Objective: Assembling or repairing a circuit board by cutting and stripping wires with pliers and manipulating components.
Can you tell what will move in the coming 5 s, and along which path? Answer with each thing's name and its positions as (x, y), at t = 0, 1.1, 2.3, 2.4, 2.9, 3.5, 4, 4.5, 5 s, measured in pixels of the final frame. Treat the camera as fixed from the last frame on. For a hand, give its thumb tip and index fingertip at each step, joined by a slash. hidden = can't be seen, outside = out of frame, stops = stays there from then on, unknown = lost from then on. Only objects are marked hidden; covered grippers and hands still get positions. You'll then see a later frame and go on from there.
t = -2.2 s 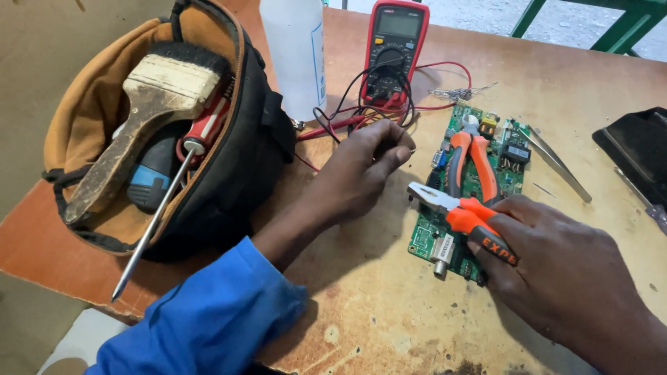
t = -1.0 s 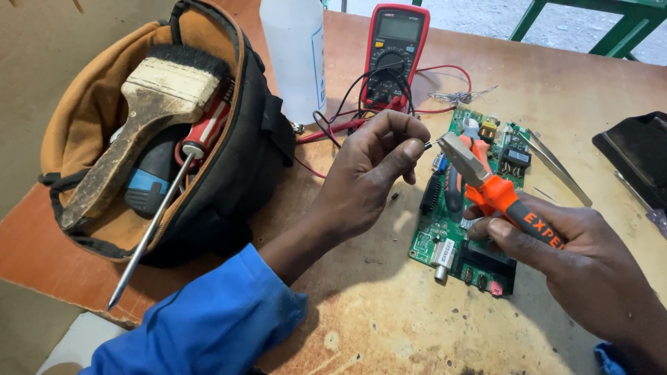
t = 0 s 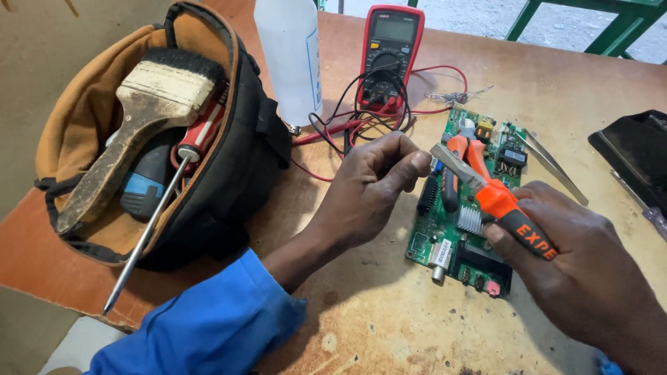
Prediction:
orange and black combination pliers: (496, 198) (497, 195) (492, 199) (492, 202) (492, 200) (501, 197) (464, 224) (473, 217) (482, 206)
small black diode with wire leads: (434, 162) (428, 170) (428, 171) (429, 173) (428, 173) (434, 164) (405, 210) stops
left hand: (428, 157)/(413, 179) (425, 177)/(432, 165) (429, 175)/(397, 153) (429, 179)/(400, 156) (428, 180)/(401, 159) (429, 172)/(411, 148) (385, 186)/(371, 186) (384, 191)/(378, 189) (387, 196)/(381, 192)
right hand: (490, 229)/(497, 235) (498, 220)/(498, 235) (491, 226)/(487, 237) (489, 230)/(494, 243) (490, 229)/(512, 252) (496, 226)/(492, 224) (474, 256)/(470, 244) (476, 251)/(476, 223) (487, 234)/(484, 220)

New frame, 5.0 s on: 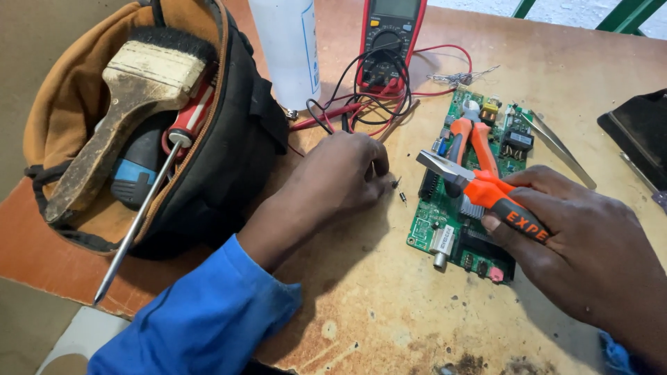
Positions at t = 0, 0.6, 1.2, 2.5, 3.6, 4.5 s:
orange and black combination pliers: (486, 190) (508, 170) (502, 176) (501, 184) (464, 170) (464, 170)
left hand: (387, 181)/(381, 177) (419, 137)/(401, 156) (423, 131)/(412, 157) (434, 140)/(416, 160) (399, 135)/(394, 149) (424, 139)/(413, 152)
right hand: (491, 219)/(488, 204) (505, 201)/(500, 201) (496, 206)/(488, 204) (492, 214)/(504, 233) (405, 208)/(410, 186) (447, 165)/(435, 153)

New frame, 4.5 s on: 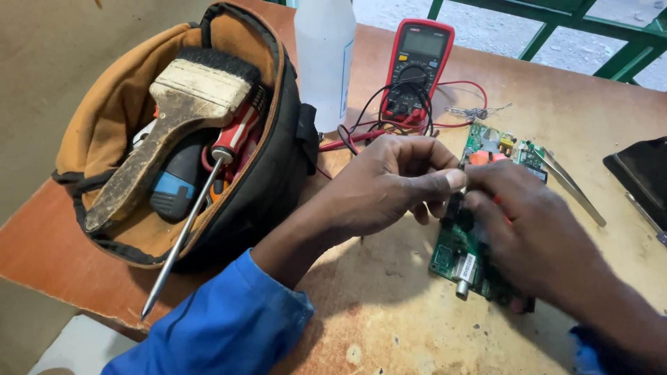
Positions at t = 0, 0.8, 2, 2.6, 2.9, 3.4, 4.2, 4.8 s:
small black diode with wire leads: hidden (478, 173) (464, 178) (460, 181) (459, 182) (458, 187) hidden hidden
small black diode with wire leads: (462, 166) (466, 176) (462, 173) (459, 176) (458, 178) (456, 183) hidden hidden
left hand: (465, 179)/(450, 189) (472, 192)/(459, 200) (459, 179)/(470, 176) (453, 176)/(458, 184) (458, 179)/(456, 190) (449, 187)/(448, 194) (458, 211)/(457, 218) (471, 202)/(464, 215)
right hand: (472, 200)/(460, 187) (491, 180)/(489, 168) (466, 187)/(468, 204) (462, 189)/(457, 206) (461, 191)/(457, 210) (454, 203)/(456, 221) (474, 222)/(467, 202) (480, 227)/(475, 193)

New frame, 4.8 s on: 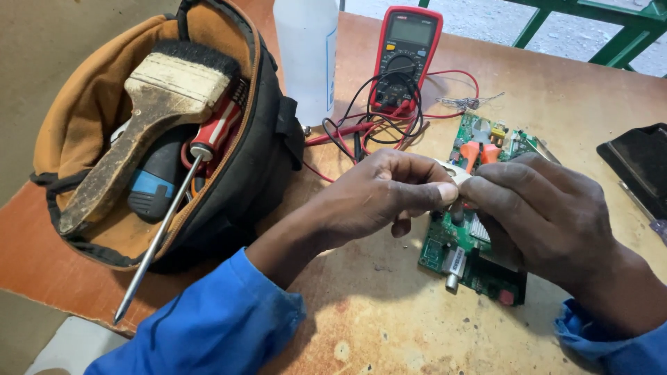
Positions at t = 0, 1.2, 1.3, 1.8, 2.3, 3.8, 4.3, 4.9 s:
orange and black combination pliers: (463, 177) (487, 194) (487, 195) (505, 164) (518, 169) (502, 188) (510, 183) (514, 200)
small black diode with wire leads: hidden (447, 174) (447, 174) (435, 166) (437, 181) (428, 185) hidden hidden
small black diode with wire leads: hidden (445, 172) (445, 172) (434, 164) (436, 177) (428, 182) hidden hidden
left hand: (458, 195)/(451, 208) (443, 179)/(446, 194) (439, 177)/(447, 190) (428, 167)/(433, 178) (430, 184)/(432, 199) (422, 182)/(423, 205) (439, 175)/(433, 191) (441, 186)/(435, 198)
right hand: (468, 221)/(463, 185) (465, 208)/(486, 184) (464, 228)/(485, 182) (506, 190)/(521, 180) (512, 193)/(525, 154) (498, 208)/(508, 190) (511, 205)/(507, 186) (494, 221)/(501, 227)

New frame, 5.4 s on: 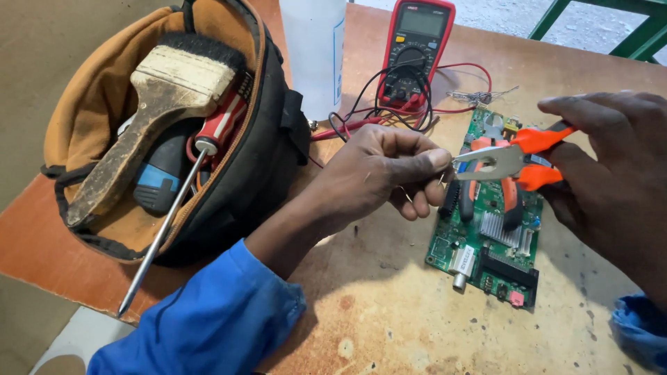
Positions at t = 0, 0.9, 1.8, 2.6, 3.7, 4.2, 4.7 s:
orange and black combination pliers: (537, 158) (540, 170) (534, 162) (525, 177) (517, 204) (518, 211) (522, 185)
small black diode with wire leads: (451, 166) (458, 165) (455, 161) (451, 162) (434, 193) (435, 197) (447, 142)
small black diode with wire leads: (451, 161) (458, 161) (455, 157) (450, 158) (436, 185) (435, 190) (453, 133)
left hand: (448, 158)/(444, 183) (454, 163)/(454, 176) (449, 151)/(449, 169) (456, 166)/(444, 181) (395, 172)/(418, 167) (393, 179)/(404, 173) (447, 151)/(438, 150)
right hand: (529, 170)/(549, 145) (534, 179)/(549, 167) (533, 182)/(550, 168) (534, 197)/(529, 187) (513, 224)/(525, 223) (504, 233)/(513, 227) (499, 206)/(521, 250)

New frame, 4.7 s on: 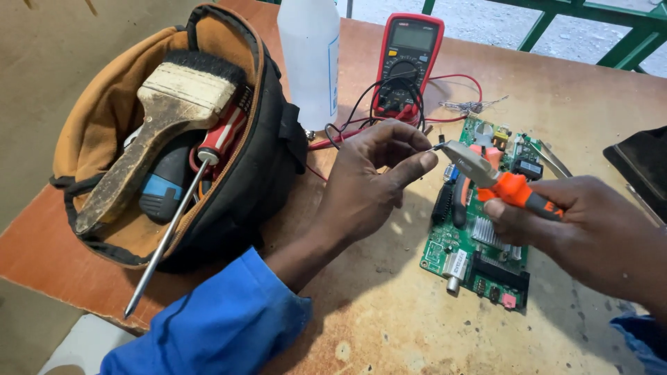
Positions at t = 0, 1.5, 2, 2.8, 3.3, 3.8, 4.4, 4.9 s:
orange and black combination pliers: (509, 187) (424, 239) (419, 238) (418, 245) stops
small black diode with wire leads: (437, 147) (436, 139) (408, 119) (434, 174) (453, 182) (469, 192) (472, 191) (476, 196)
small black diode with wire leads: (442, 139) (442, 133) (412, 113) (439, 169) (460, 177) (474, 190) (476, 189) (483, 192)
left hand: (436, 156)/(428, 155) (431, 146)/(434, 140) (407, 123)/(408, 123) (432, 175)/(433, 182) (454, 189)/(450, 187) (469, 200)/(469, 195) (468, 201)/(469, 188) (471, 207)/(475, 194)
right hand: (488, 208)/(511, 251) (417, 270)/(427, 238) (412, 280)/(425, 243) (441, 274)/(442, 260) (478, 212)/(465, 200) (469, 209)/(467, 208) (484, 200)/(467, 204) (489, 194)/(470, 201)

